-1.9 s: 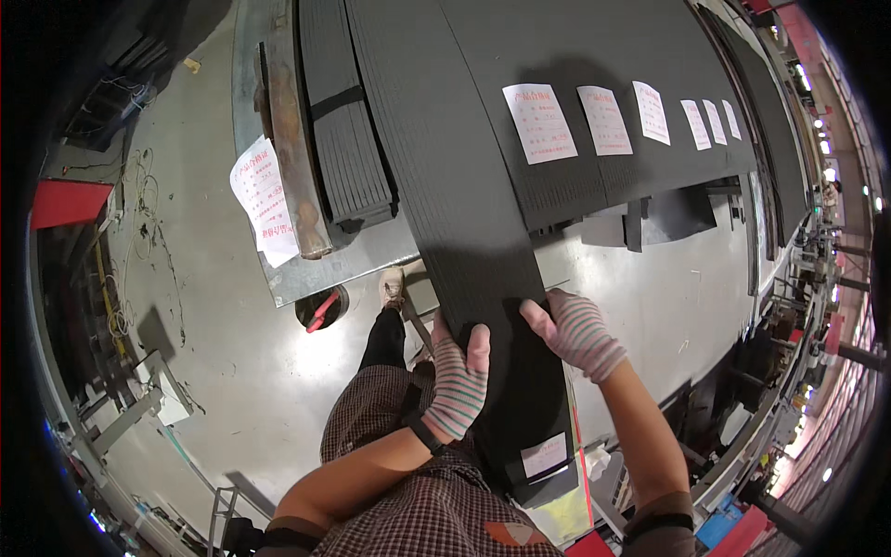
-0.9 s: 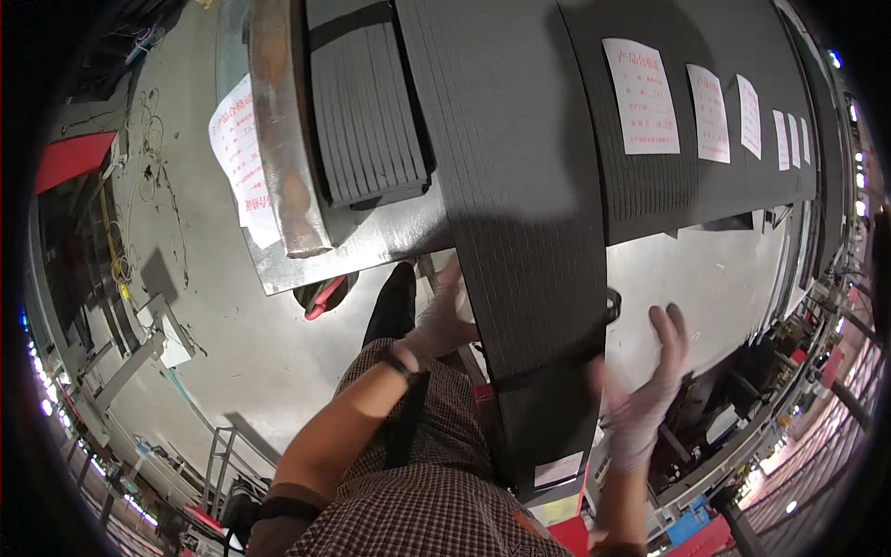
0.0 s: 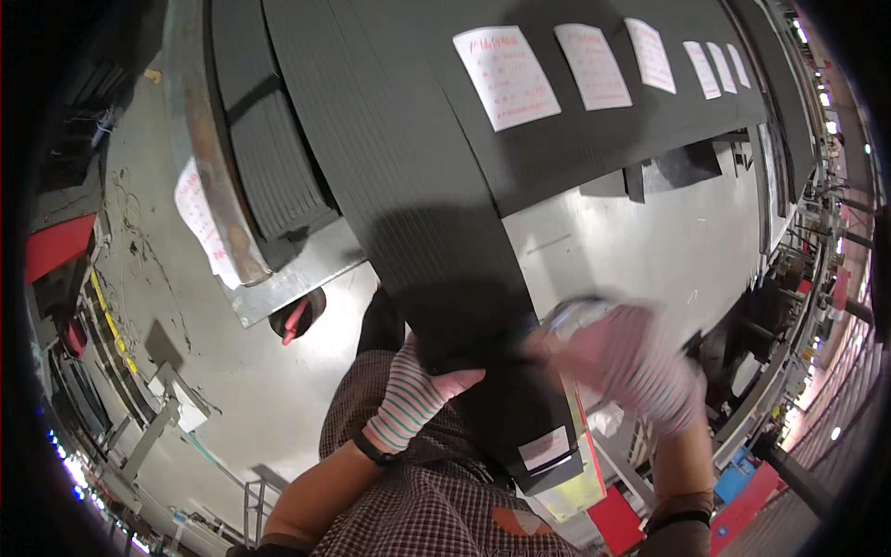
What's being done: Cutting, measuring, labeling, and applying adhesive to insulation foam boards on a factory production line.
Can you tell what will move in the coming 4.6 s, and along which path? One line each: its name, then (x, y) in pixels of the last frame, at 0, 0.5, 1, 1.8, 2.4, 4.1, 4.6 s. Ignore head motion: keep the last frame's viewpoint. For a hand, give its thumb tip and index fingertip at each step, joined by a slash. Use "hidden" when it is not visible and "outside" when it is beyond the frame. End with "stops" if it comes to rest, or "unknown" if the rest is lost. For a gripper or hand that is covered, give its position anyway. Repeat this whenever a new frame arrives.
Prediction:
roll of black tape: (582, 323) (550, 276) (578, 273) (580, 285) (481, 398) (612, 311) (572, 308)
wide bundle of black foam strips: (445, 258) (453, 264) (478, 318) (488, 319) (479, 333) (537, 421) (522, 382)
left hand: (483, 375)/(454, 322) (456, 331)/(435, 292) (465, 358)/(415, 313) (508, 321)/(507, 299) (448, 351)/(471, 339) (445, 411)/(433, 403) (544, 327)/(554, 292)
right hand: (546, 377)/(548, 351) (514, 308)/(534, 268) (551, 322)/(564, 273) (463, 403)/(521, 325) (488, 435)/(488, 406) (600, 341)/(609, 325) (476, 410)/(577, 341)

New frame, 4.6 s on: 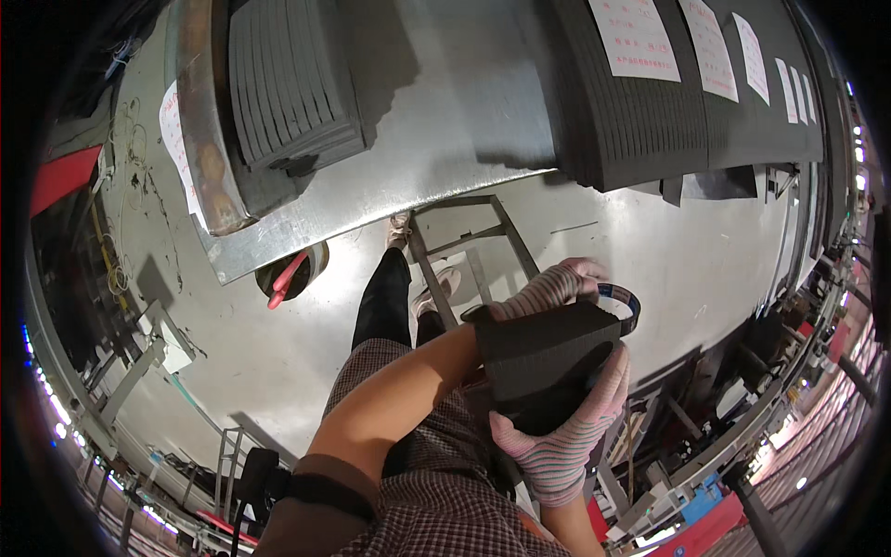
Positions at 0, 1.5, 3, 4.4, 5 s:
roll of black tape: (614, 309) (634, 344) hidden hidden (759, 64)
wide bundle of black foam strips: (550, 383) (523, 392) (451, 280) outside outside
long rusty metal bar: (202, 104) outside outside stops
left hand: (580, 324)/(598, 287) outside (400, 347)/(438, 328) (531, 261)/(505, 217) (601, 162)/(543, 158)
right hand: (499, 412)/(630, 352) (631, 341)/(629, 339) (526, 524)/(571, 484) (608, 374)/(599, 386) (731, 78)/(728, 70)

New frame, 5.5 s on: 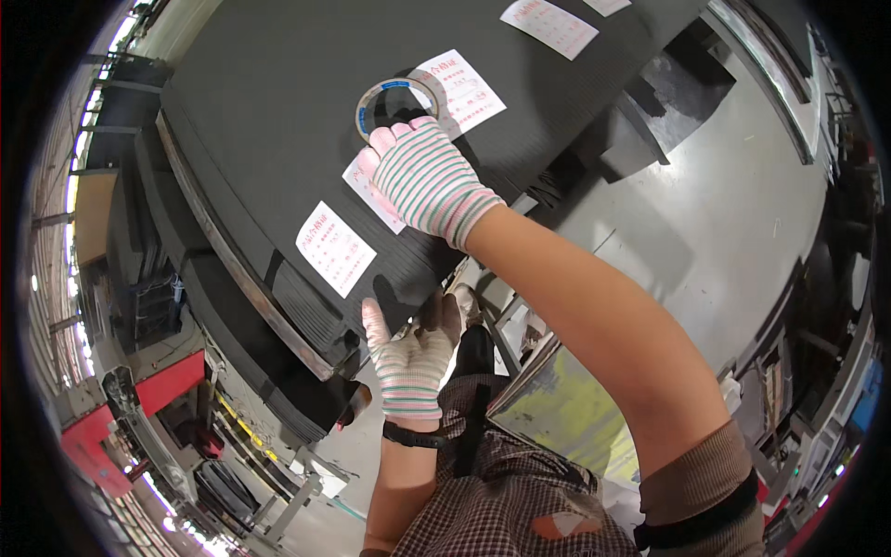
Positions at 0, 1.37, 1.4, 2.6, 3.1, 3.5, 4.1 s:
roll of black tape: (398, 111) (393, 98) (394, 100) (516, 457) (607, 274) (482, 441) (585, 300)
wide bundle of black foam strips: (285, 195) (290, 194) (291, 196) (362, 282) (362, 282) (374, 274) (408, 265)
left hand: (360, 300)/(422, 297) (375, 289)/(407, 281) (376, 290)/(407, 281) (477, 483)/(466, 480) (534, 340)/(524, 324) (459, 437)/(462, 421) (520, 408)/(487, 359)
right hand: (377, 175)/(378, 162) (376, 170)/(377, 155) (375, 168)/(375, 152) (539, 468)/(505, 459) (499, 412)/(504, 351) (478, 430)/(480, 369) (569, 300)/(573, 298)

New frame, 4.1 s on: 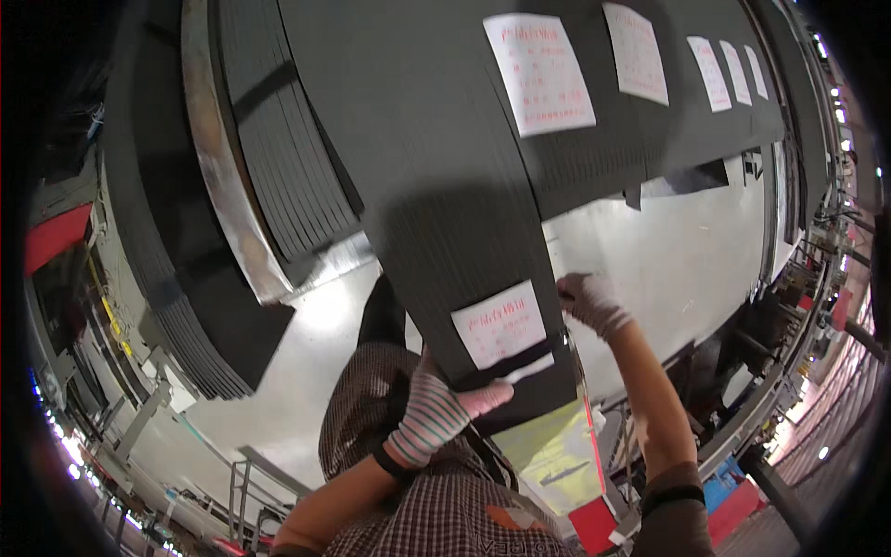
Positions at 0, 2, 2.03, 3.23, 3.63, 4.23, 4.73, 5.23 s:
roll of black tape: (565, 297) (452, 390) (467, 387) (510, 427) (634, 307) (658, 377) (581, 273) (392, 415)
wide bundle of black foam strips: (439, 181) (453, 261) (453, 259) (473, 285) (473, 285) (473, 285) (494, 293) (481, 309)
left hand: (502, 393)/(467, 326) (422, 338)/(432, 328) (412, 323)/(432, 318) (474, 477)/(457, 464) (401, 399)/(394, 388) (422, 491)/(408, 487) (459, 329)/(458, 315) (396, 417)/(394, 387)
right hand: (550, 290)/(551, 289) (451, 432)/(443, 403) (458, 427)/(447, 403) (498, 486)/(492, 462) (632, 374)/(652, 338) (629, 423)/(667, 407) (556, 313)/(567, 280) (455, 391)/(484, 322)

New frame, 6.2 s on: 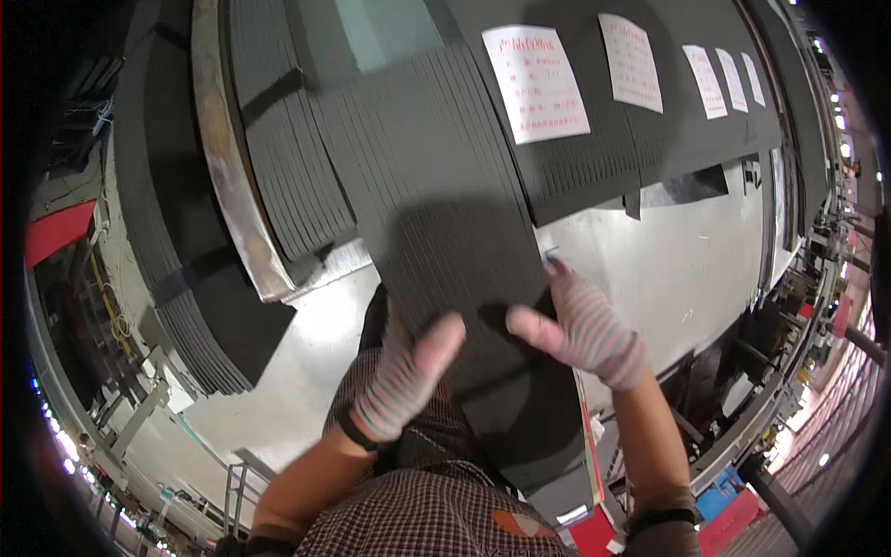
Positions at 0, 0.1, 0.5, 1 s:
roll of black tape: (551, 260) (555, 267) (571, 292) (605, 306)
wide bundle of black foam strips: (480, 320) (488, 362) (520, 419) (533, 423)
left hand: (466, 338)/(434, 283) (479, 375)/(442, 313) (486, 375)/(451, 331) (436, 400)/(424, 392)
right hand: (537, 284)/(531, 274) (513, 316)/(539, 282) (547, 347)/(564, 294) (604, 331)/(608, 316)

